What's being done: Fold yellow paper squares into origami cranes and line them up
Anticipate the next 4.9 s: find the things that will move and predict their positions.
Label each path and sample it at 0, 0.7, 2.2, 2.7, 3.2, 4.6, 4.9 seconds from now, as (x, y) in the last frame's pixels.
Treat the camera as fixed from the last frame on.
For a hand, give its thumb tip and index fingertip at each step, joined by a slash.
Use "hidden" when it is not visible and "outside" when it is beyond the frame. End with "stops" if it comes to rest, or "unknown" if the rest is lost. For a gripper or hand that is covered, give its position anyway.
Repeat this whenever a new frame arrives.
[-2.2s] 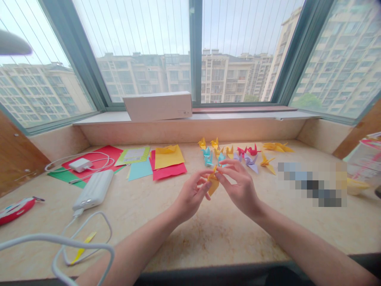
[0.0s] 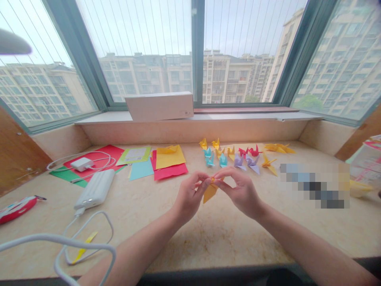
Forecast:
left hand: (210, 180)/(210, 182) (211, 182)/(212, 181) (210, 180)/(210, 180) (211, 182)/(212, 182) (209, 183)/(217, 176) (209, 180)/(207, 180) (208, 179)/(205, 178)
right hand: (216, 182)/(215, 180) (215, 181)/(212, 180) (213, 179)/(211, 175) (214, 180)/(213, 177) (214, 179)/(211, 170) (216, 180)/(213, 177) (222, 174)/(219, 170)

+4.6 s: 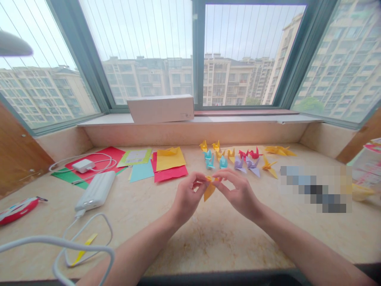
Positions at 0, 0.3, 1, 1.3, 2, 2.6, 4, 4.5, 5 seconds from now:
yellow origami crane: (210, 188) (210, 186) (211, 191) (212, 191) (213, 190) (215, 189) (207, 177) (209, 181) (211, 183)
left hand: (209, 182)/(207, 183) (208, 181)/(205, 180) (210, 185)/(209, 184) (210, 185)/(211, 185) (210, 183)/(209, 181) (212, 185)/(210, 185) (210, 179)/(209, 175) (214, 182)/(212, 183) (218, 189)/(218, 187)
right hand: (216, 183)/(212, 179) (221, 177)/(218, 173) (215, 184)/(212, 182) (216, 183)/(213, 183) (216, 183)/(212, 180) (216, 182)/(213, 180) (217, 180)/(215, 174) stops

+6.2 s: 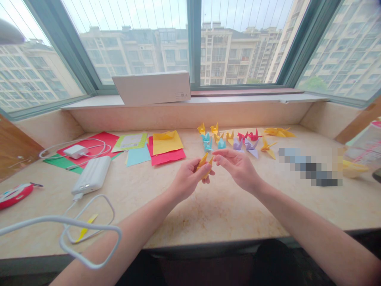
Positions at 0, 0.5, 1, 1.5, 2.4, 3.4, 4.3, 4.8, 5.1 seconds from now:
yellow origami crane: (206, 164) (206, 165) (206, 164) (203, 162) (205, 163) (209, 175) (211, 171) (213, 167) (211, 165)
left hand: (212, 164)/(212, 171) (211, 164)/(211, 174) (212, 165)/(212, 173) (209, 163)/(208, 168) (211, 164)/(210, 174) (212, 167)/(211, 182) (208, 163)/(214, 175) (211, 164)/(216, 169) (214, 169)/(215, 171)
right hand: (216, 158)/(212, 156) (214, 163)/(215, 162) (215, 165)/(214, 166) (212, 167)/(212, 167) (217, 162)/(213, 163) (213, 167)/(212, 168) (215, 160)/(212, 164) (219, 154)/(215, 157) (216, 158)/(211, 159)

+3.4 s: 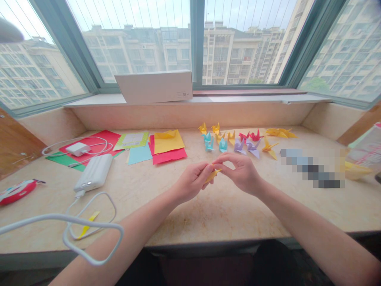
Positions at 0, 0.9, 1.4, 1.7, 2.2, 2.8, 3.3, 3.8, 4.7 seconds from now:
yellow origami crane: (211, 175) (213, 170) (215, 166) (213, 165) (209, 163) (208, 162) (209, 163) (209, 164) (211, 171)
left hand: (214, 166)/(212, 181) (211, 162)/(216, 174) (213, 164)/(217, 168) (216, 168)/(216, 171) (212, 162)/(211, 167) (213, 163)/(211, 167) (213, 163)/(211, 167) (214, 165)/(213, 168) (218, 171)/(216, 175)
right hand: (215, 166)/(214, 168) (217, 160)/(214, 164) (221, 153)/(217, 157) (218, 158)/(213, 158) (218, 162)/(215, 162) (217, 164)/(215, 164) (219, 161)/(218, 163) (217, 166)/(216, 165) (218, 167)/(217, 167)

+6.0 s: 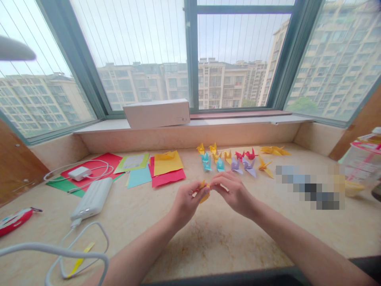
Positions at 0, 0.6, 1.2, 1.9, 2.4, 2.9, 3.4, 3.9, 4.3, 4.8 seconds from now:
yellow origami crane: (204, 191) (202, 190) (205, 192) (204, 189) (204, 189) (206, 185) (208, 183) (208, 189) (211, 181) (209, 183)
left hand: (210, 188)/(207, 196) (208, 184)/(208, 190) (210, 184)/(208, 189) (206, 184)/(208, 185) (207, 185)/(209, 187) (213, 192)/(204, 182) (209, 184)/(203, 180) (202, 179)/(202, 182) (201, 177)/(205, 187) (209, 184)/(214, 190)
right hand: (213, 187)/(211, 189) (211, 185)/(211, 188) (210, 186)/(212, 190) (211, 185)/(210, 190) (210, 188)/(210, 193) (212, 183)/(213, 190) (212, 179)/(209, 176) (212, 182)/(210, 185) (215, 176)/(214, 180) (215, 173)/(206, 177)

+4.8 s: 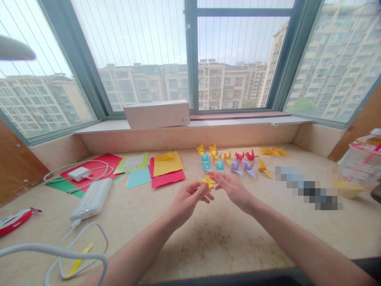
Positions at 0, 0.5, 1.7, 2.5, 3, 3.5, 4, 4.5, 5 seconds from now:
yellow origami crane: (208, 184) (214, 186) (211, 177) (216, 184) (217, 186) (218, 187) (207, 179) (208, 185) (208, 180)
left hand: (209, 185)/(213, 190) (213, 191)/(213, 202) (211, 186)/(210, 195) (216, 194)/(215, 203) (218, 196)/(217, 205) (218, 196)/(219, 206) (211, 185)/(213, 193) (205, 183)/(205, 184) (199, 178)/(198, 181)
right hand: (214, 174)/(206, 178) (217, 174)/(216, 173) (219, 170)/(216, 182) (218, 172)/(218, 180) (219, 172)/(219, 182) (218, 173)/(218, 183) (212, 180)/(211, 179) (212, 182)/(212, 185) (214, 180)/(214, 182)

